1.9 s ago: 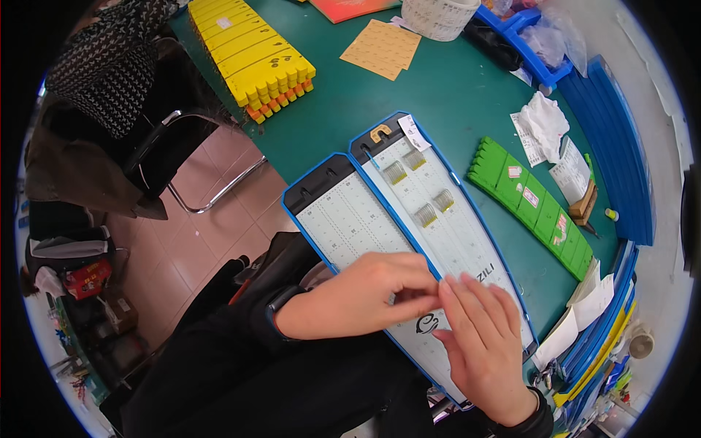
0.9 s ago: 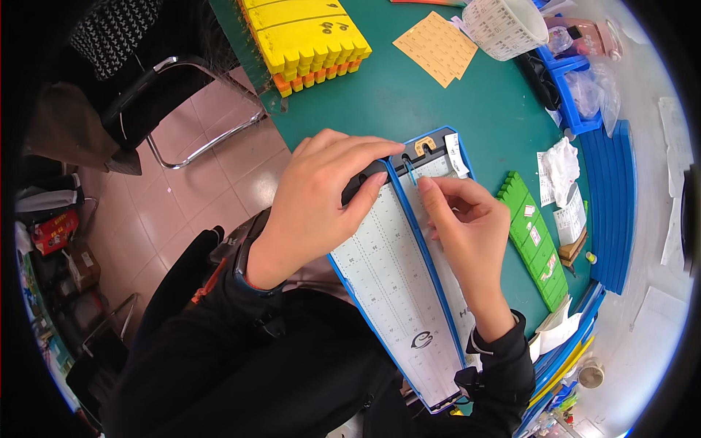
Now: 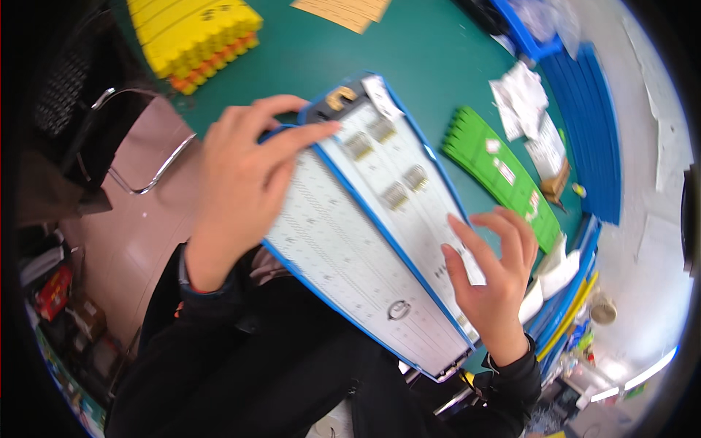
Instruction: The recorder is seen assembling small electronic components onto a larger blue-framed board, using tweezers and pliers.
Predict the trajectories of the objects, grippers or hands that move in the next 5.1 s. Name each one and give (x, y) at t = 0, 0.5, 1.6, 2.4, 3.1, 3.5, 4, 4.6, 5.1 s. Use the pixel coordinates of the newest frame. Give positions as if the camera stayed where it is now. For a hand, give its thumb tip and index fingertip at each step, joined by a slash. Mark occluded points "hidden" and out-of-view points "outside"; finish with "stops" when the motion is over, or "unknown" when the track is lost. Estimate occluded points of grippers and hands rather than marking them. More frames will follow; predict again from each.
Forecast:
blue-framed white HUZILI case: (388, 238) (389, 250) (415, 284) stops
black-handled cutting pliers: hidden hidden (527, 346) (507, 342) (493, 339) (489, 336) stops
left hand: (282, 152)/(325, 129) (272, 142)/(316, 118) (432, 329)/(461, 305) (417, 335)/(452, 303) (414, 341)/(450, 308) (415, 342)/(450, 308) (417, 339)/(448, 308) (417, 337)/(448, 308) (418, 346)/(440, 318)
right hand: (462, 245)/(461, 227) (486, 255)/(492, 253) (468, 316)/(481, 301) (492, 347)/(513, 333) (523, 349)/(519, 338) (523, 344)/(512, 339) stops

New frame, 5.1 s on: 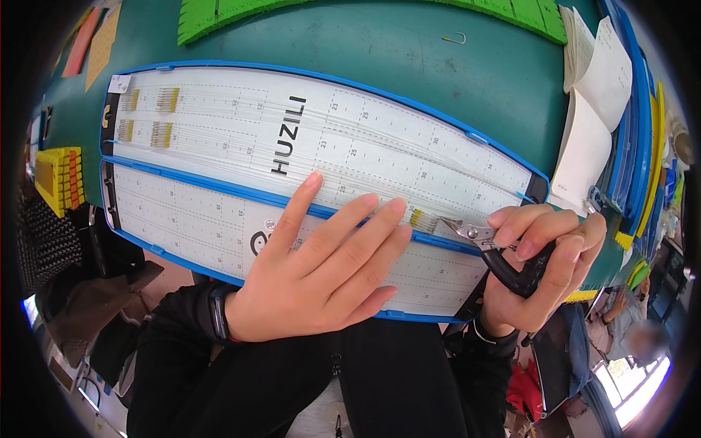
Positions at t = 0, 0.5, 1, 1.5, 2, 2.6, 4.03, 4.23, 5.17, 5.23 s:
left hand: (380, 285)/(390, 231) (391, 301)/(374, 255) (379, 316)/(367, 265) (388, 316)/(356, 273) (388, 316)/(359, 272) (398, 314)/(348, 279) (395, 315)/(346, 279) (397, 316)/(347, 279) (396, 315)/(343, 281) (393, 314)/(342, 280)

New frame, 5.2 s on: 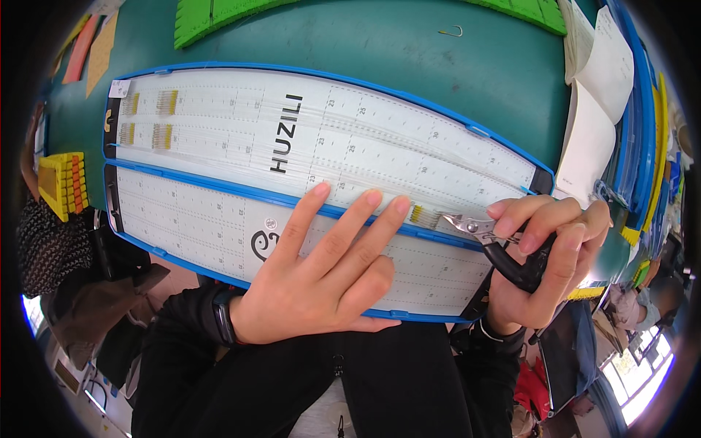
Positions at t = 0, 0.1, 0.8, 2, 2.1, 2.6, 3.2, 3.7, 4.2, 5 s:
black-handled cutting pliers: (501, 241) (500, 240) (584, 248) stops
light blue thread snips: (609, 195) (609, 195) (604, 200) (525, 220) (533, 220) (515, 225) (506, 231) (507, 229) (508, 226) (558, 210)
left hand: (402, 314)/(347, 279) (399, 313)/(346, 279) (386, 316)/(360, 262) (391, 323)/(361, 269) stops
right hand: (584, 236)/(565, 231) (597, 248)/(578, 236) (596, 220)/(610, 208) (537, 231)/(544, 209) (546, 235)/(545, 208) (517, 268)/(541, 207) (495, 258)/(522, 217) (500, 250)/(519, 214) (498, 245)/(520, 210) (557, 229)/(573, 202)

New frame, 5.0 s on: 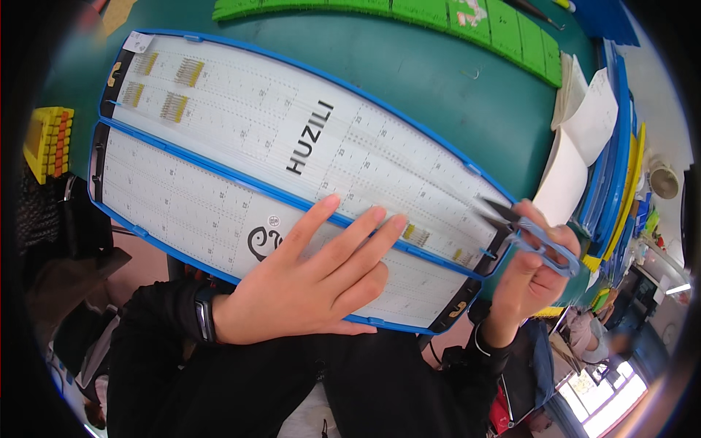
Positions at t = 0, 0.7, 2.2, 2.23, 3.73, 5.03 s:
black-handled cutting pliers: hidden hidden (552, 268) (552, 268) (552, 268) (503, 268)
light blue thread snips: (531, 235) (511, 89) (536, 167) stops
left hand: (378, 326)/(347, 277) (376, 316)/(373, 250) (365, 335)/(355, 279) (367, 340)/(353, 285) (396, 340)/(394, 283) (405, 326)/(390, 280)
right hand: (531, 250)/(545, 230) (507, 93)/(500, 86) (493, 250)/(500, 249) (485, 242)/(494, 241) (525, 274)/(555, 241) (575, 277)/(555, 268)

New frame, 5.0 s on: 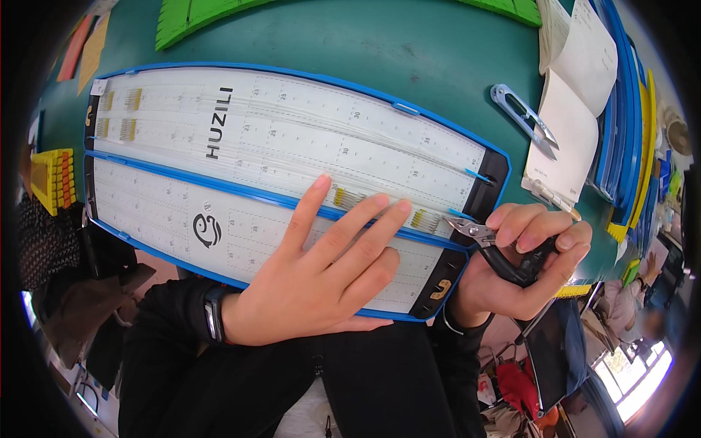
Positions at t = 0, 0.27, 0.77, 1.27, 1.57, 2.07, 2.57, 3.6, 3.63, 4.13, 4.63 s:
black-handled cutting pliers: (498, 245) (498, 246) (496, 243) (494, 243) (495, 242) (547, 252) stops
left hand: (390, 317)/(363, 268) (375, 319)/(372, 263) (390, 317)/(356, 274) (390, 319)/(354, 276) unknown
right hand: (590, 250)/(563, 241) (589, 251)/(562, 241) (590, 247)/(560, 238) (590, 247)/(560, 239) (591, 253)/(560, 241) (517, 250)/(569, 216) (561, 303)/(565, 303) (380, 378)/(382, 393) (362, 388)/(361, 405) (633, 291)/(631, 279) (600, 231)/(594, 223)

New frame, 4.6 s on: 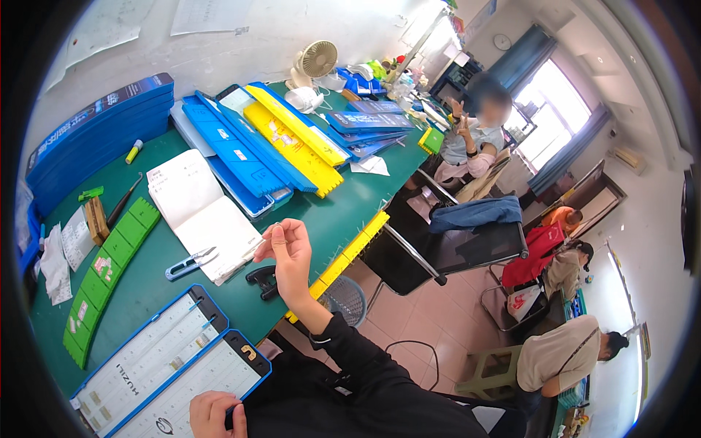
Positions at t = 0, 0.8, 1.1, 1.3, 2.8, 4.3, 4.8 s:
left hand: (239, 406)/(234, 400) (242, 404)/(236, 402) (242, 404)/(236, 401) (241, 404)/(235, 402) outside outside outside
right hand: (278, 228)/(276, 230) (279, 227)/(275, 229) (279, 228)/(275, 228) (279, 228)/(275, 229) (255, 361)/(226, 358) (245, 328)/(218, 320) (221, 285)/(183, 240)

